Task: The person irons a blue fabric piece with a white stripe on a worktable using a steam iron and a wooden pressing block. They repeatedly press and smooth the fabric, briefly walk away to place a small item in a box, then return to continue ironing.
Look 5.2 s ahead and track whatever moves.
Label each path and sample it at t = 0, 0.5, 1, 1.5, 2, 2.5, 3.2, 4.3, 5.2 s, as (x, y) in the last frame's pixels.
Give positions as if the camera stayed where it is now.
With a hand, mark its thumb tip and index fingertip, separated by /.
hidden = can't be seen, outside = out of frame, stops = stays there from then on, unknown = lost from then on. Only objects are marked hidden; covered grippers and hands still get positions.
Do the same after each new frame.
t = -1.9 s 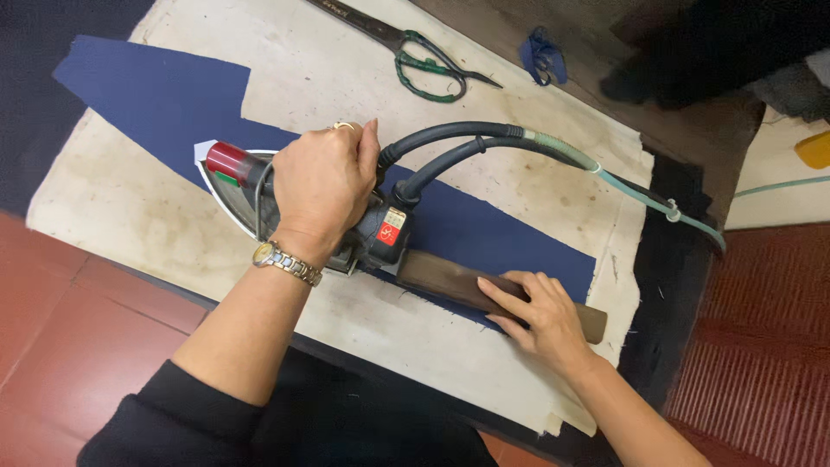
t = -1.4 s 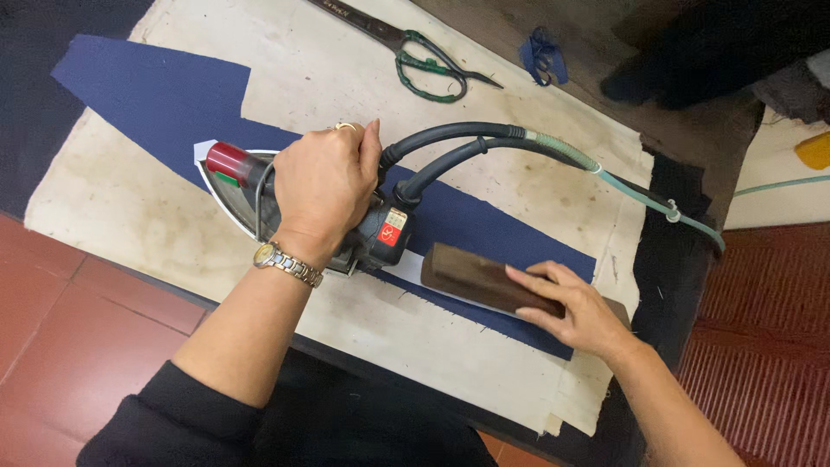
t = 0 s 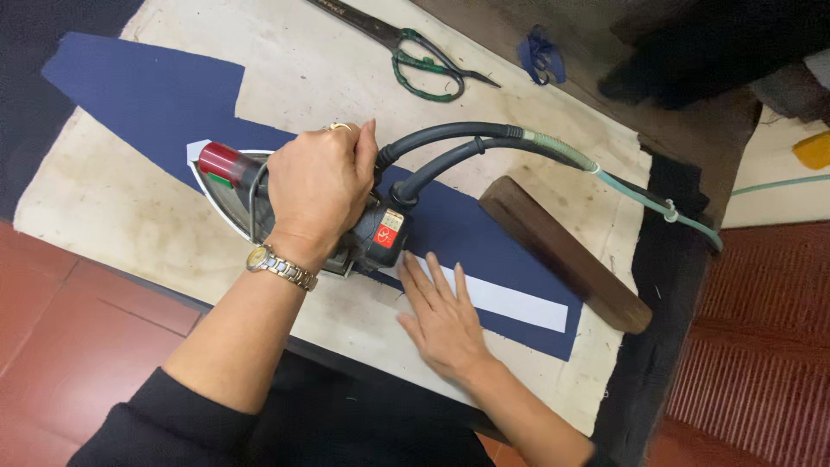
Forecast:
steam iron with red-tipped handle: (300, 210) (296, 210) (297, 210) (295, 211) (297, 212) (288, 202) (257, 214) (194, 154) (205, 148)
left hand: (372, 132)/(353, 162) (369, 125)/(345, 169) (371, 133)/(354, 163) (368, 132)/(352, 165) (370, 133)/(357, 164) (363, 116)/(341, 158) (263, 132)/(287, 134) (55, 100)/(65, 80) (245, 89)/(263, 57)
right hand: (398, 313)/(399, 268) (476, 316)/(484, 270) (453, 284)/(455, 274) (424, 281)/(429, 265) (453, 286)/(459, 276) (477, 252)/(483, 257) (271, 235)/(281, 194) (148, 168)/(216, 155) (535, 273)/(568, 224)

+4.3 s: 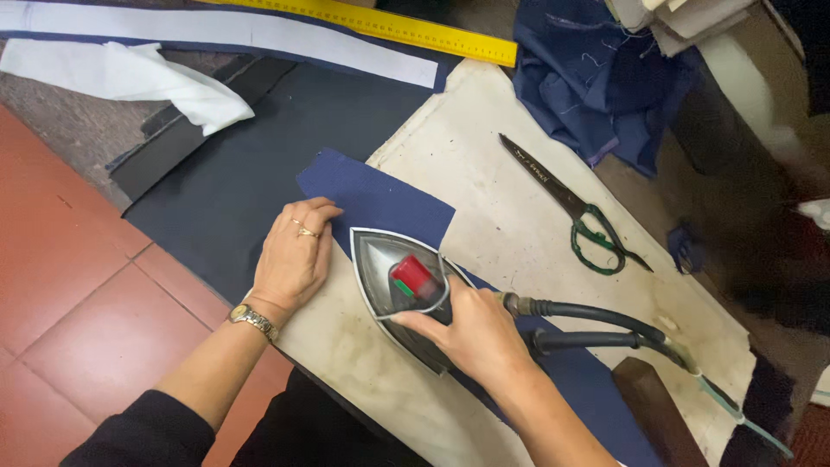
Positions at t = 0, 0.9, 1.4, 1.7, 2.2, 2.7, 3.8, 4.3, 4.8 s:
steam iron with red-tipped handle: (431, 309) (457, 321) (461, 327) (459, 321) stops
wooden pressing block: (664, 422) (665, 430) (615, 417) (549, 405) (537, 409) (540, 412) (578, 407) (538, 407) (547, 417)
left hand: (324, 226)/(338, 212) (509, 283)/(528, 256) (529, 256)/(504, 261) (526, 249)/(503, 251) stops
right hand: (397, 318)/(441, 307) (659, 461)/(701, 426) (622, 452)/(650, 418) (556, 443)/(577, 402) (538, 434)/(558, 400) (543, 446)/(558, 407) (588, 448)/(609, 406) (546, 448)/(557, 408) (555, 456)/(569, 423)

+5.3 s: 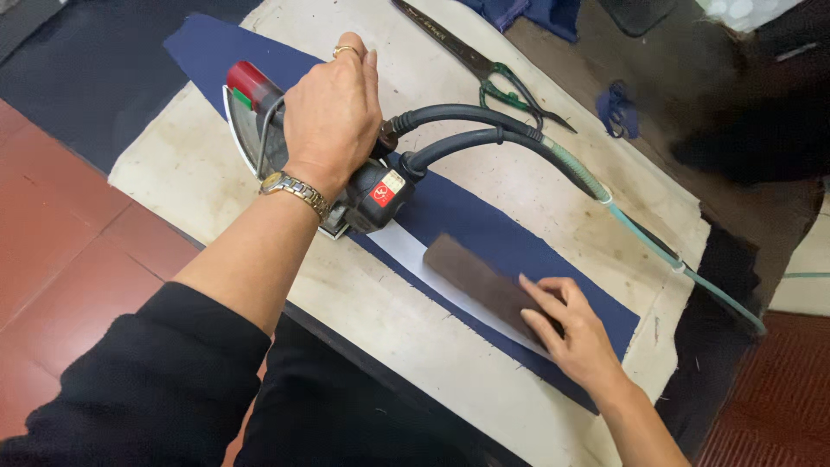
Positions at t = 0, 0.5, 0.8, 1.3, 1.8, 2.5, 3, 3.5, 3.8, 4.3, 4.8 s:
wooden pressing block: (508, 304) (491, 295) (465, 295) (471, 295) (511, 322) (514, 300) (468, 292) (485, 306) (504, 329) (523, 308) (478, 296)
right hand: (528, 314)/(520, 280) (475, 313)/(486, 264) (448, 305)/(451, 255) (453, 307)/(454, 261) (498, 341)/(502, 292) (494, 313)/(505, 267) (445, 302)/(450, 255) (463, 318)/(464, 278) (485, 346)/(487, 305) (504, 321)/(520, 269) (454, 307)/(466, 256)

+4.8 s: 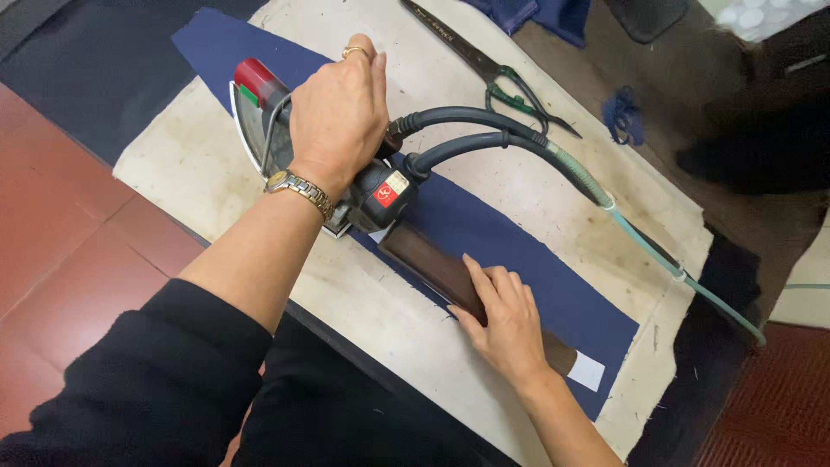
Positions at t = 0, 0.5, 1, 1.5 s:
steam iron with red-tipped handle: (318, 154) (309, 148) (317, 153) (294, 140)
wooden pressing block: (477, 298) (427, 269) (427, 269) hidden
left hand: (381, 59)/(365, 73) (324, 14)/(356, 45) (213, 123)/(249, 151) (156, 169)/(176, 188)
right hand: (453, 309)/(466, 258) (350, 179)/(342, 132) (295, 146)/(317, 133) (251, 123)/(315, 108)

